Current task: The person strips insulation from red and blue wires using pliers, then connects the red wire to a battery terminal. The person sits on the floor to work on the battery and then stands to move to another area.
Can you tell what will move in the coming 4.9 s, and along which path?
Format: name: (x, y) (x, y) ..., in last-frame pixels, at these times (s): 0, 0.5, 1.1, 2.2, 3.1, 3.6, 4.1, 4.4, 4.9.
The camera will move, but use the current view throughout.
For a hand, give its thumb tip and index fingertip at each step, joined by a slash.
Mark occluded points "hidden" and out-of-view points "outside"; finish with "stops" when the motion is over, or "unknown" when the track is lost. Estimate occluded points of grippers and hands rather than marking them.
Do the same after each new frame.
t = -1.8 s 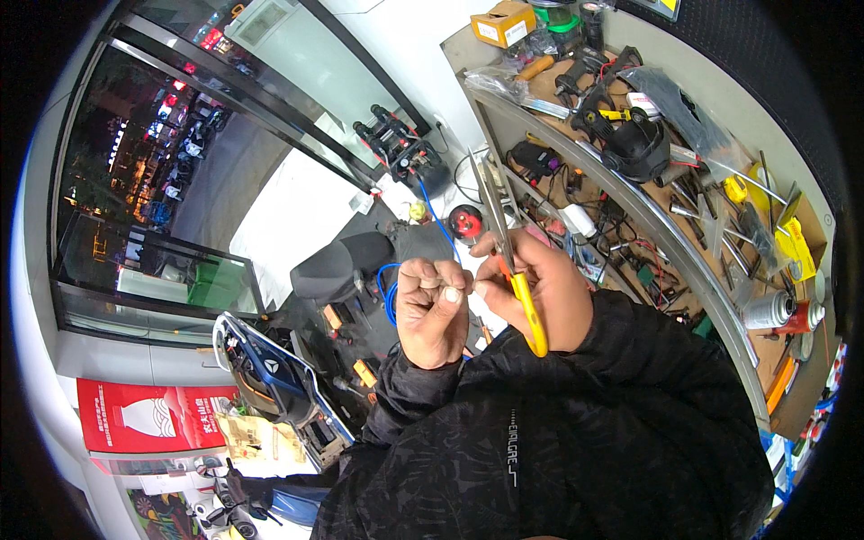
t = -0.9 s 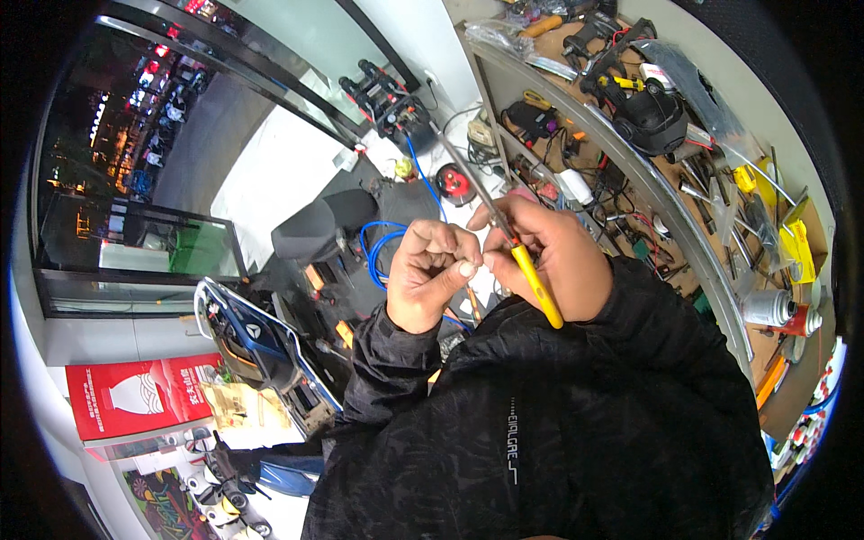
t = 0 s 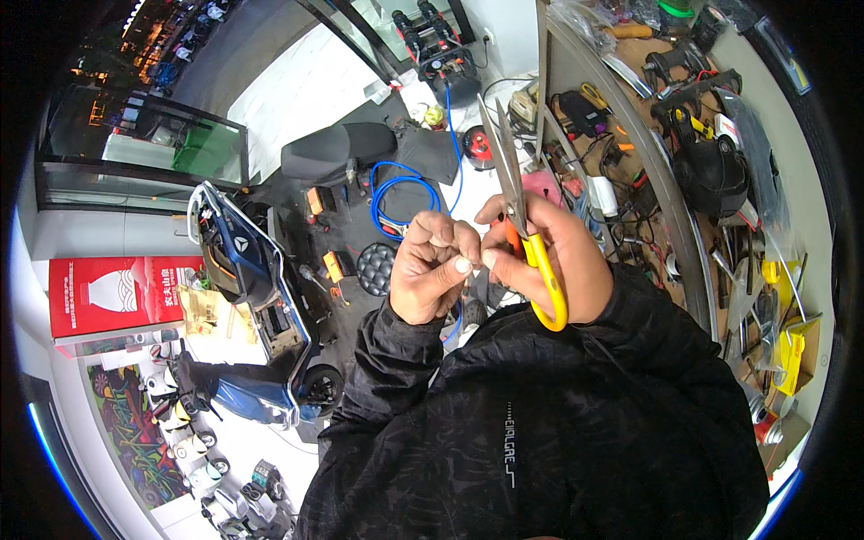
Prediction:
scissors with yellow and orange handles: (524, 229) (534, 229) (550, 217) (556, 345) (561, 343) (545, 343) (486, 232) (413, 286) (347, 364)
short red wire: hidden hidden hidden (479, 228) (481, 230) (460, 229) (370, 228) (286, 359) (288, 421)
left hand: (469, 266)/(445, 239) (495, 259)/(470, 237) (472, 240)/(445, 222) (475, 288)/(471, 288) (496, 245)/(495, 237) (472, 252)/(471, 256) (419, 259)/(431, 253) (358, 330)/(377, 325) (287, 347)/(296, 333)
right hand: (496, 262)/(487, 223) (516, 258)/(507, 220) (517, 242)/(517, 206) (547, 336)/(556, 327) (550, 344)/(558, 339) (534, 343)/(541, 338) (457, 249)/(467, 220) (369, 317)/(374, 262) (319, 361)/(305, 326)

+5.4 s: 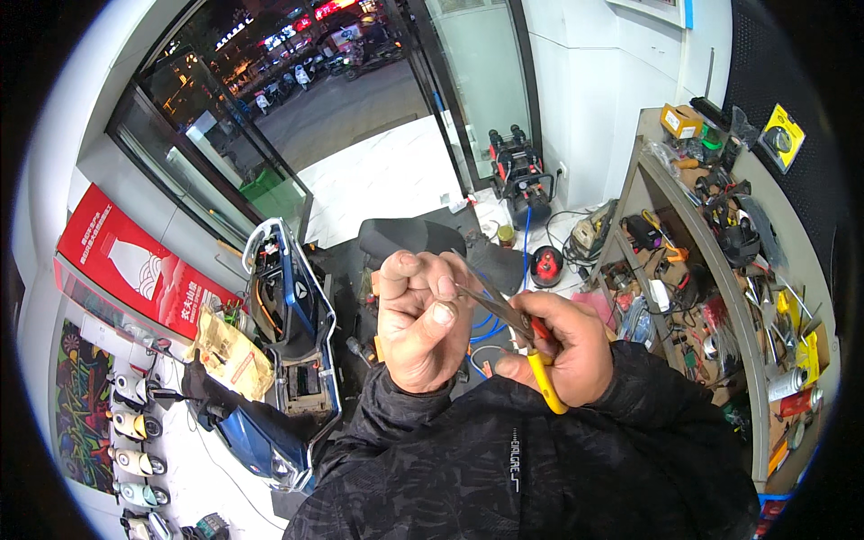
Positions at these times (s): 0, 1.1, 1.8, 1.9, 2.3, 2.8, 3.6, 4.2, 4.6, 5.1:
scissors with yellow and orange handles: (525, 342) (500, 323) (407, 293) (407, 294) (408, 278) (420, 265) (418, 245) (435, 175) (572, 222) (602, 341)
left hand: (446, 322)/(411, 260) (374, 352)/(387, 286) (309, 360)/(298, 246) (311, 357)/(298, 247) (317, 330)/(302, 244) (307, 332)/(319, 249) (306, 321)/(320, 273) (298, 300)/(326, 255) (389, 283)/(391, 261) (504, 333)/(503, 329)
right hand: (500, 370)/(510, 310) (501, 301)/(481, 281) (419, 237)/(358, 247) (419, 238)/(358, 248) (423, 240)/(370, 237) (439, 238)/(390, 225) (437, 225)/(397, 206) (448, 179)/(416, 148) (560, 223)/(567, 197) (595, 340)/(602, 332)

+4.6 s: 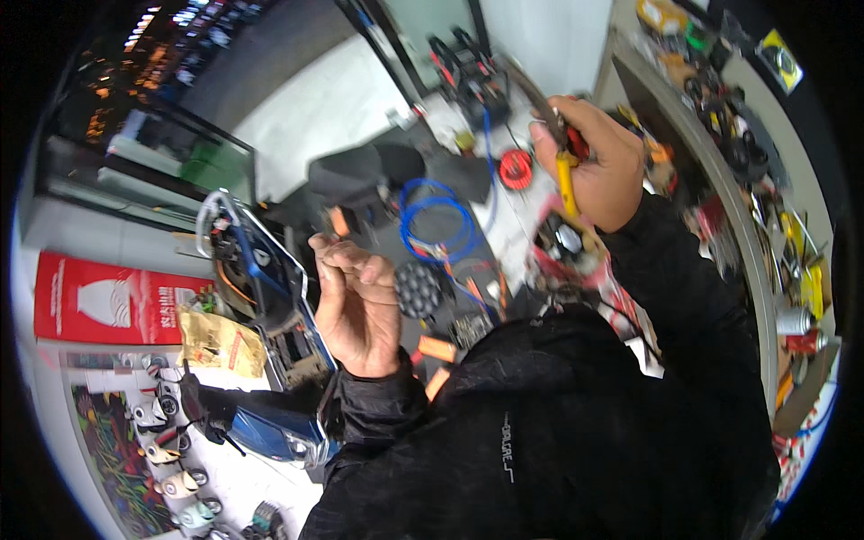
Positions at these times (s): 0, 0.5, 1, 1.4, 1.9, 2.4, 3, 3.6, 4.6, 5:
scissors with yellow and orange handles: (559, 142) (593, 255) (574, 283) (570, 282) (569, 254) (563, 258) (561, 258) stops
short red wire: hidden (506, 246) (506, 246) (505, 246) (525, 246) (542, 259) (545, 261) (550, 246) stops
left hand: (321, 274)/(317, 242) (483, 262)/(482, 257) (505, 278)/(499, 278) (502, 254)/(499, 252) (529, 220)/(530, 221) (549, 244)/(554, 247) stops
right hand: (541, 144)/(549, 109) (586, 255)/(592, 244) (571, 286)/(575, 278) (566, 287)/(571, 280) (562, 257)/(568, 248) (557, 264)/(558, 255) stops

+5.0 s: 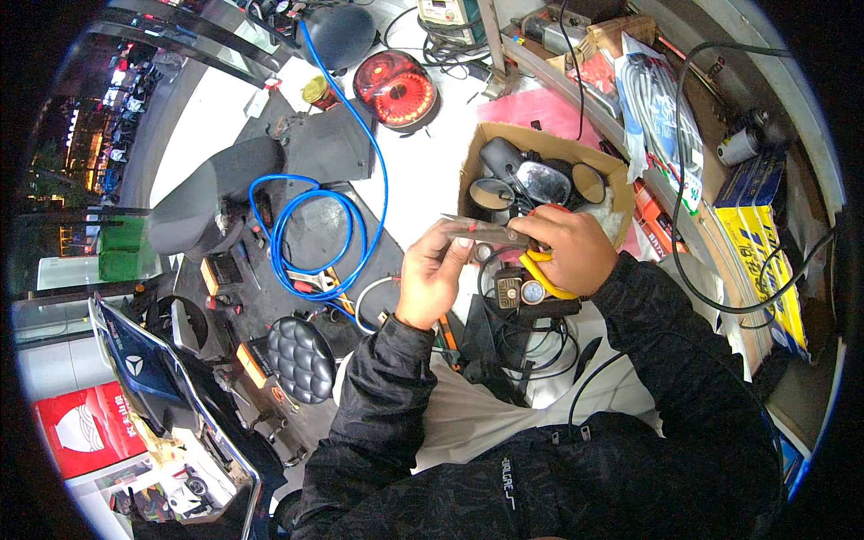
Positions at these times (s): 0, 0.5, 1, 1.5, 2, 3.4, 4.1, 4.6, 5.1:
scissors with yellow and orange handles: (516, 238) (520, 240) (522, 239) (521, 252) (537, 227) (537, 276) (546, 232) (550, 233) (540, 226)
short red wire: (468, 240) (470, 245) (474, 238) (464, 242) (451, 255) (408, 238) (410, 261) (431, 276) (432, 230)
left hand: (475, 241)/(478, 232) (471, 241)/(471, 231) (476, 240)/(480, 234) (488, 242)/(478, 249) (491, 241)/(478, 241) (415, 212)/(421, 207) (377, 209)/(389, 207) (396, 207)/(394, 207) (379, 206)/(382, 200)
right hand: (529, 256)/(517, 229) (529, 256)/(520, 231) (534, 258)/(526, 230) (524, 264)/(514, 243) (527, 234)/(525, 210) (535, 285)/(544, 272) (561, 243)/(556, 225) (556, 248)/(558, 227) (547, 243)/(552, 225)

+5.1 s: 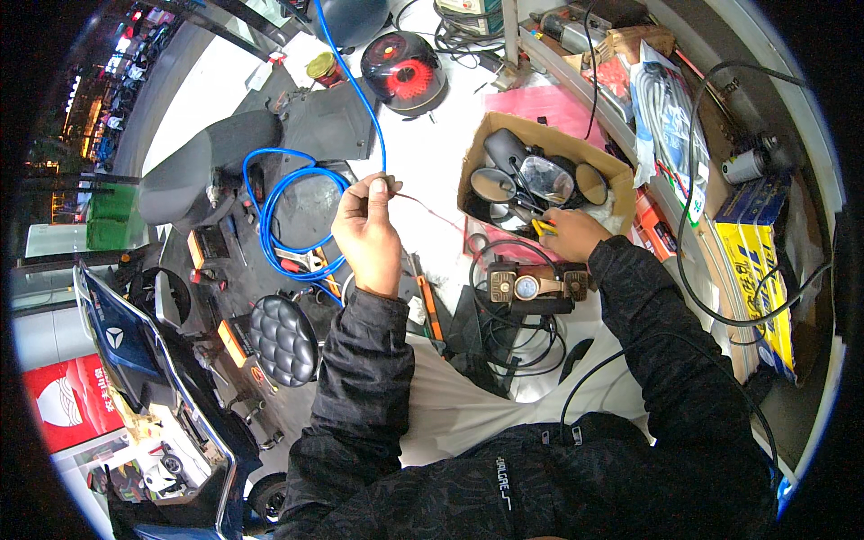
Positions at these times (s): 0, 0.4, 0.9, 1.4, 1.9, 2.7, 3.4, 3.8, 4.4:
short red wire: (435, 213) (463, 305) (506, 461) (318, 511) (244, 489) (246, 441) outside outside outside
left hand: (379, 184)/(384, 178) (386, 235)/(395, 236) (502, 501)/(477, 507) outside/(289, 529) (255, 515)/(275, 526) (248, 461)/(257, 475) outside (574, 526)/(595, 510) (611, 509)/(610, 502)
right hand: (546, 240)/(552, 222) (538, 284)/(541, 270) (523, 460)/(499, 502) (331, 407)/(338, 437) (205, 420)/(216, 418) (220, 404)/(249, 409) outside outside outside/(439, 537)

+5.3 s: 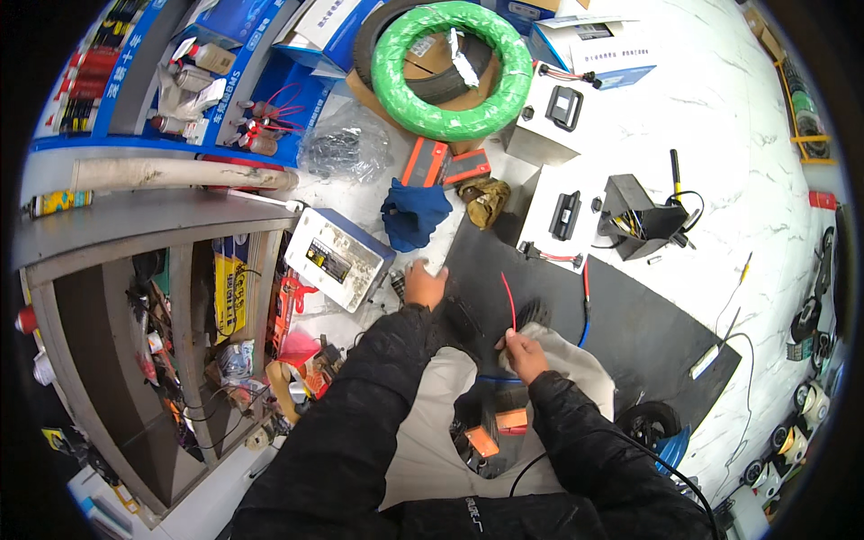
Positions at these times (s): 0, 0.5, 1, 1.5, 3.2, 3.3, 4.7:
short red wire: (514, 317) (464, 265) (458, 243) (474, 228) (540, 250) (541, 252) (477, 298)
blue cloth: (414, 215) (422, 199) (347, 234) (344, 245) stops
orange and grey battery: (425, 163) (425, 163) (425, 163) (425, 163) (470, 258) stops
left hand: (445, 272)/(423, 261) (413, 204)/(397, 195) (294, 247)/(285, 250) (406, 198)/(369, 178) (463, 267)/(470, 239) (464, 266)/(470, 240) (446, 283)/(450, 273)
right hand: (508, 332)/(499, 351) (467, 272)/(474, 288) (464, 256)/(475, 266) (475, 241)/(477, 249) (532, 253)/(520, 250) (536, 254)/(525, 251) (491, 279)/(479, 287)

